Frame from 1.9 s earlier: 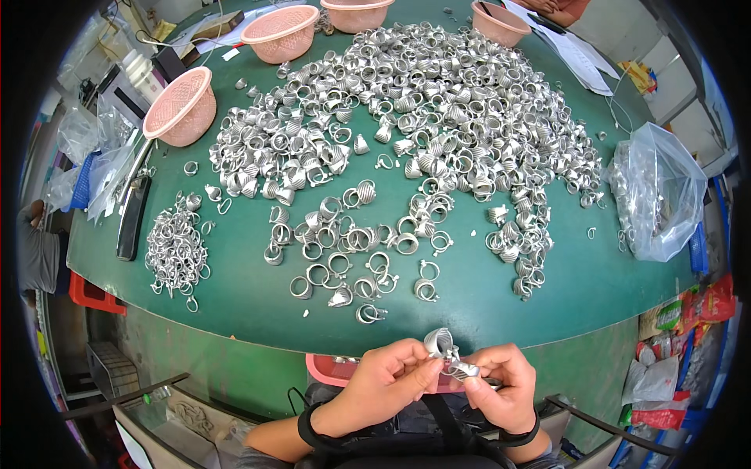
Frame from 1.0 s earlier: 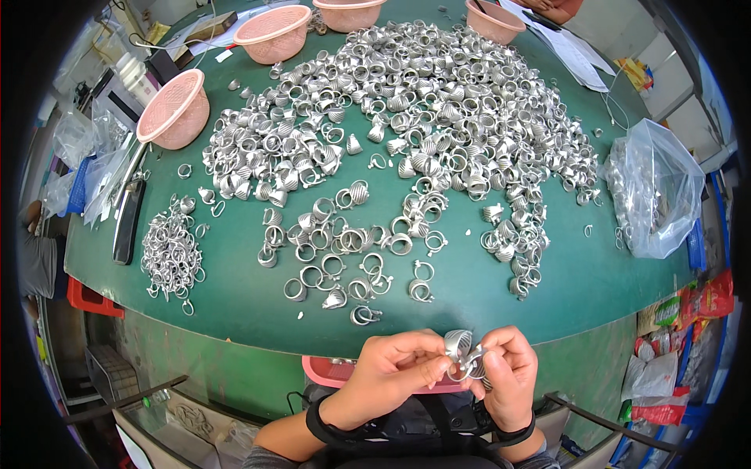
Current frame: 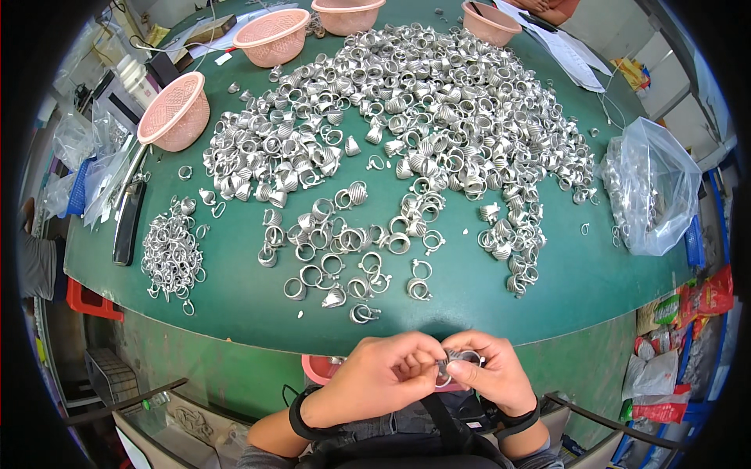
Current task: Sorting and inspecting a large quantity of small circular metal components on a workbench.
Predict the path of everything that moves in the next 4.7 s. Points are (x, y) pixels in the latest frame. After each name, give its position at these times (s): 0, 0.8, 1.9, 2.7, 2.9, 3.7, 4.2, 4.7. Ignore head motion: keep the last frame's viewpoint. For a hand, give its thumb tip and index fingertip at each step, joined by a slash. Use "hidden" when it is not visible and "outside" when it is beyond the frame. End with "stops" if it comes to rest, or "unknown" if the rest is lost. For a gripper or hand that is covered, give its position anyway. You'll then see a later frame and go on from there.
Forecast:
ribbed silver ring: (466, 361) (477, 360) (436, 357) (422, 358) (423, 363) (430, 400) hidden hidden
ribbed silver ring: hidden hidden hidden (473, 353) (477, 352) (448, 387) hidden hidden
ribbed silver ring: (418, 290) (418, 290) (418, 290) (418, 290) (418, 290) (418, 290) (420, 290) (445, 338)
left hand: (436, 378)/(441, 365) (430, 358)/(439, 350) (402, 374)/(395, 351) (412, 356)/(426, 348) (415, 362)/(432, 351) (422, 398)/(438, 383) (430, 394)/(436, 377) (434, 356)/(427, 348)
right hand: (447, 368)/(437, 356) (458, 372)/(471, 346) (448, 336)/(435, 351) (466, 363)/(459, 342) (497, 333)/(468, 334) (468, 374)/(456, 376) (429, 300)/(432, 282) (448, 347)/(439, 319)

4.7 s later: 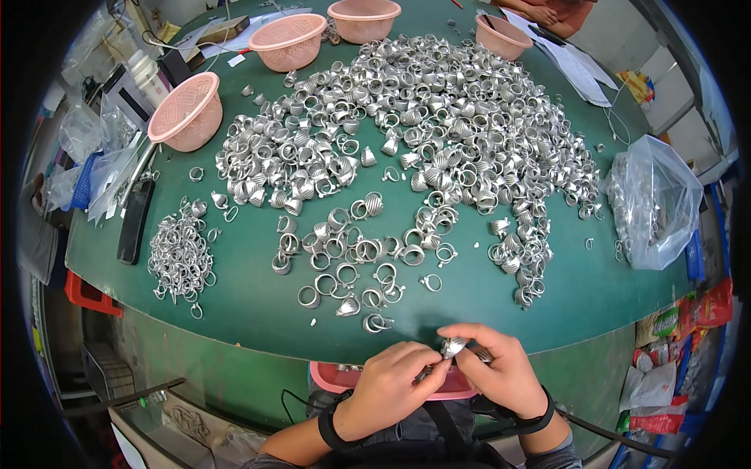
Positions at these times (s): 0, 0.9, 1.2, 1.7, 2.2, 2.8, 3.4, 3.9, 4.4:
ribbed silver ring: (454, 347) (467, 350) (469, 354) (477, 347) (490, 356) (491, 379) (492, 386) (483, 388) (474, 388)
silver ring casting with stem: (446, 252) (446, 252) (446, 252) (446, 252) (446, 252) (436, 250) (422, 248) hidden hidden
left hand: (443, 364)/(436, 356) (444, 363)/(447, 351) (446, 366)/(447, 355) (438, 372)/(446, 373) (440, 356)/(434, 336) (448, 275)/(451, 254) (422, 259)/(435, 234) (416, 299)/(403, 287) (392, 278)/(383, 277)
right hand: (457, 355)/(449, 329) (473, 359)/(468, 344) (473, 363)/(471, 345) (477, 357)/(477, 343) (497, 352)/(491, 345) (493, 380)/(490, 371) (496, 383)/(494, 379) (488, 382)/(485, 380) (478, 384)/(474, 379)

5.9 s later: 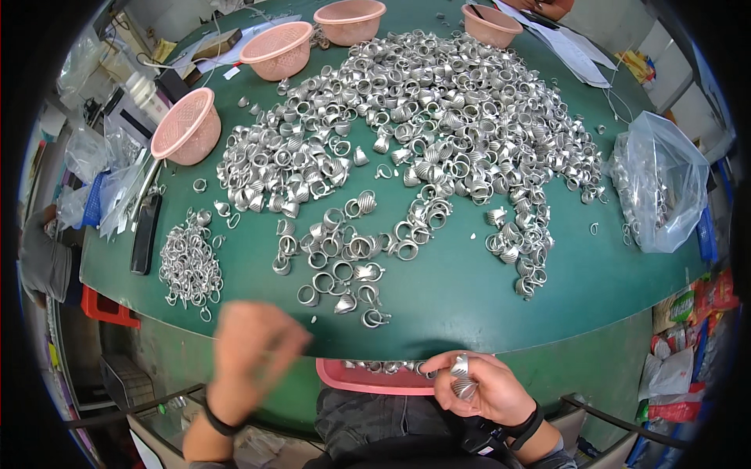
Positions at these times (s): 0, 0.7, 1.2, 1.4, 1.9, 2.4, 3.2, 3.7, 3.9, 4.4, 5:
ribbed silver ring: (461, 366) (398, 371) (426, 386) (410, 424) hidden hidden hidden hidden hidden hidden hidden
ribbed silver ring: (465, 388) (452, 367) (443, 386) (421, 426) hidden hidden hidden hidden hidden hidden hidden
ribbed silver ring: hidden hidden hidden hidden hidden (524, 228) (436, 348) (429, 346) (428, 346) (434, 360) (441, 354)
ribbed silver ring: hidden hidden hidden hidden hidden (534, 229) (473, 341) (467, 343) (460, 349) (466, 346) (472, 359)
left hand: (300, 343)/(292, 326) (382, 374)/(396, 379) (436, 405)/(437, 389) (410, 438)/(411, 423) (353, 389)/(362, 374) (359, 393)/(370, 384) (449, 356)/(450, 321) (436, 348)/(438, 328) (436, 353)/(439, 326) (429, 355)/(433, 334) (437, 367)/(443, 343)
right hand: (463, 359)/(429, 364) (443, 382)/(441, 338) (451, 394)/(465, 358) (509, 357)/(520, 329) (519, 309)/(527, 276) (535, 229)/(530, 223) (487, 329)/(481, 333) (471, 361)/(472, 327) (464, 364)/(464, 330) (463, 360)/(464, 333) (466, 380)/(480, 350)

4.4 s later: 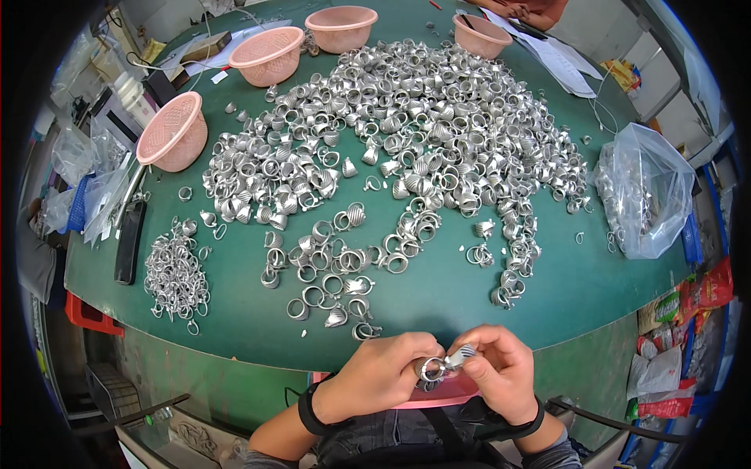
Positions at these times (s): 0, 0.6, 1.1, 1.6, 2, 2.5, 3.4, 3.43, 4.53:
ribbed silver ring: (431, 369) (437, 363) (430, 356) (456, 359) (456, 361) (480, 380) (442, 372) (438, 372) (419, 371)
ribbed silver ring: (462, 355) (469, 367) (487, 362) (479, 370) (484, 368) hidden hidden hidden (454, 358)
left hand: (425, 364)/(429, 344) (434, 377)/(439, 353) (431, 368)/(427, 349) (427, 359)/(423, 353) (431, 366)/(432, 361) (440, 381)/(440, 378) (210, 316)/(198, 308) (247, 335)/(236, 325) (422, 387)/(422, 373)
right hand: (460, 368)/(459, 343) (465, 388)/(477, 358) (477, 365)/(481, 350) (439, 374)/(446, 342) (448, 374)/(456, 349) (480, 373)/(476, 369) (456, 352)/(436, 358) (453, 350)/(434, 357) (457, 371)/(448, 337)

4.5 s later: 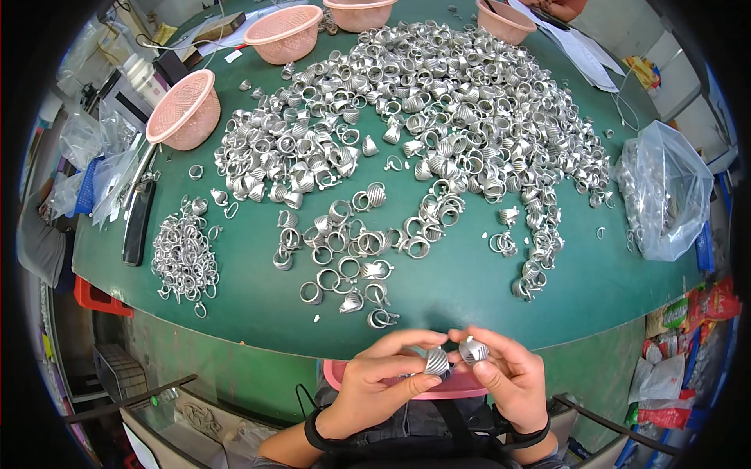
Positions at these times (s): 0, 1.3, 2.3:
ribbed silver ring: (437, 362) (444, 377) hidden
ribbed silver ring: (473, 351) (465, 383) hidden
left hand: (438, 380)/(440, 365) (448, 401)/(451, 386) (428, 400)/(430, 384)
right hand: (476, 364)/(468, 329) (452, 407)/(461, 369) (450, 251)/(447, 237)

